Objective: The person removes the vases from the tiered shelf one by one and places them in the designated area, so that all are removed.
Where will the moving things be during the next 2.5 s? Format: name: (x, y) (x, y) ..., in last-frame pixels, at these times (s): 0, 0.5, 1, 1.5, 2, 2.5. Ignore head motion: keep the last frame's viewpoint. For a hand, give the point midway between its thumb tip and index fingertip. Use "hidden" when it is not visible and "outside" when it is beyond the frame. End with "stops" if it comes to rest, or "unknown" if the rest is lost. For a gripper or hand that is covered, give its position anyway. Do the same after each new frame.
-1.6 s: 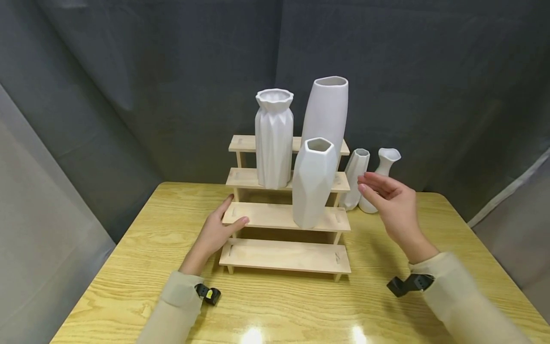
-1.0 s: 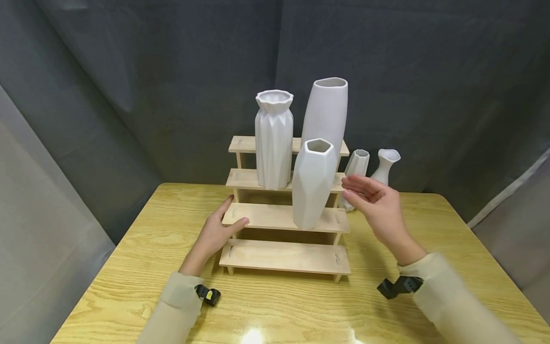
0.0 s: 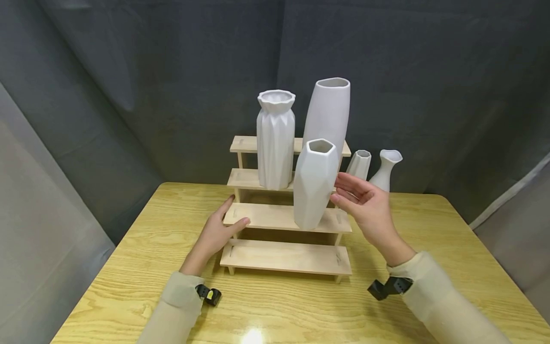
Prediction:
right hand: (341, 185) (338, 183) (333, 184) (329, 184) stops

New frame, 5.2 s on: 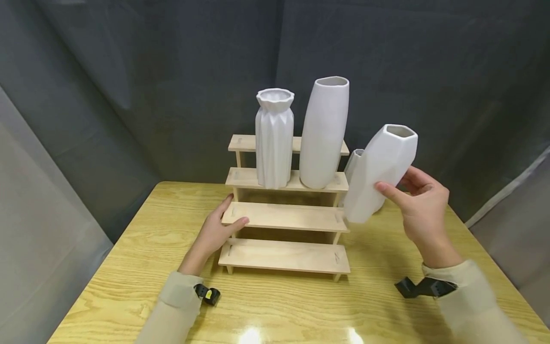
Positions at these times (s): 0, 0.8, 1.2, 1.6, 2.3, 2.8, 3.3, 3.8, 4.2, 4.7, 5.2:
white faceted vase: (380, 173) (393, 173) (383, 179) (377, 183) (366, 188) (364, 190) (363, 192) stops
right hand: (391, 174) (402, 174) (393, 178) (386, 182) (376, 187) (372, 190) (370, 190) (370, 191) (367, 192) stops

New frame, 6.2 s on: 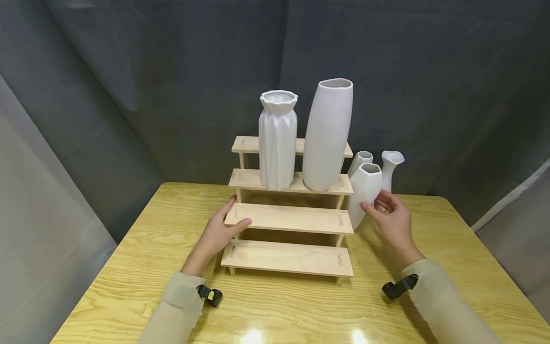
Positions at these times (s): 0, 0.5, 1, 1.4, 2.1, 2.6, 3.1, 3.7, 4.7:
right hand: (375, 196) (383, 194) (389, 191) (389, 188) (384, 185) (374, 182) (366, 176) (359, 170) (351, 162)

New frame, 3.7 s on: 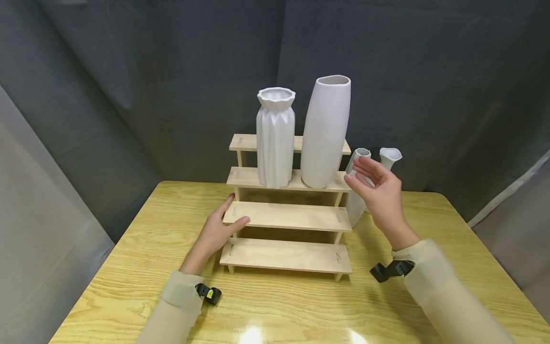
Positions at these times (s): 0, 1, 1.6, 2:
right hand: (357, 168) (349, 160) (343, 155) (339, 154)

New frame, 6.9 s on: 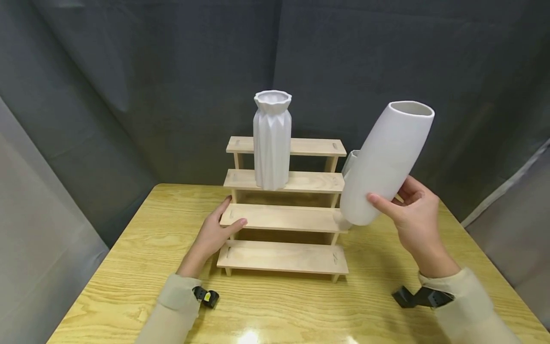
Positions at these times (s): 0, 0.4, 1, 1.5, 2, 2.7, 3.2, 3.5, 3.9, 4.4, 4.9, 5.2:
tall smooth white vase: (387, 162) (393, 167) (401, 172) (410, 175) (415, 178) (407, 183) (404, 185) (401, 187) (399, 189) (395, 193) (393, 194) (392, 196)
right hand: (383, 182) (389, 185) (396, 190) (405, 192) (410, 191) (404, 195) (400, 197) (398, 197) (397, 198) (394, 201) stops

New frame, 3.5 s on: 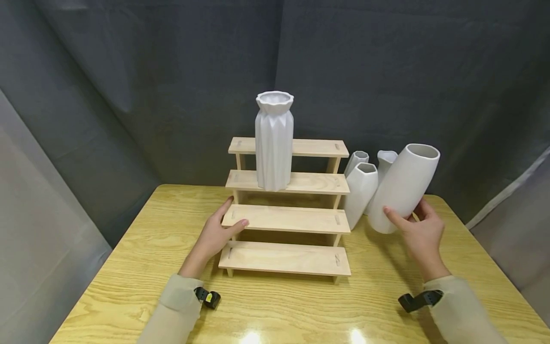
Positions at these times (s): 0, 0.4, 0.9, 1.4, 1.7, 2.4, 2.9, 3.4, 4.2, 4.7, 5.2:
tall smooth white vase: (404, 188) (402, 190) (398, 194) (396, 196) (395, 198) stops
right hand: (401, 199) (400, 200) (397, 202) (396, 204) (395, 204) (394, 205) (393, 206) (395, 208) (396, 206) (403, 206) (412, 207)

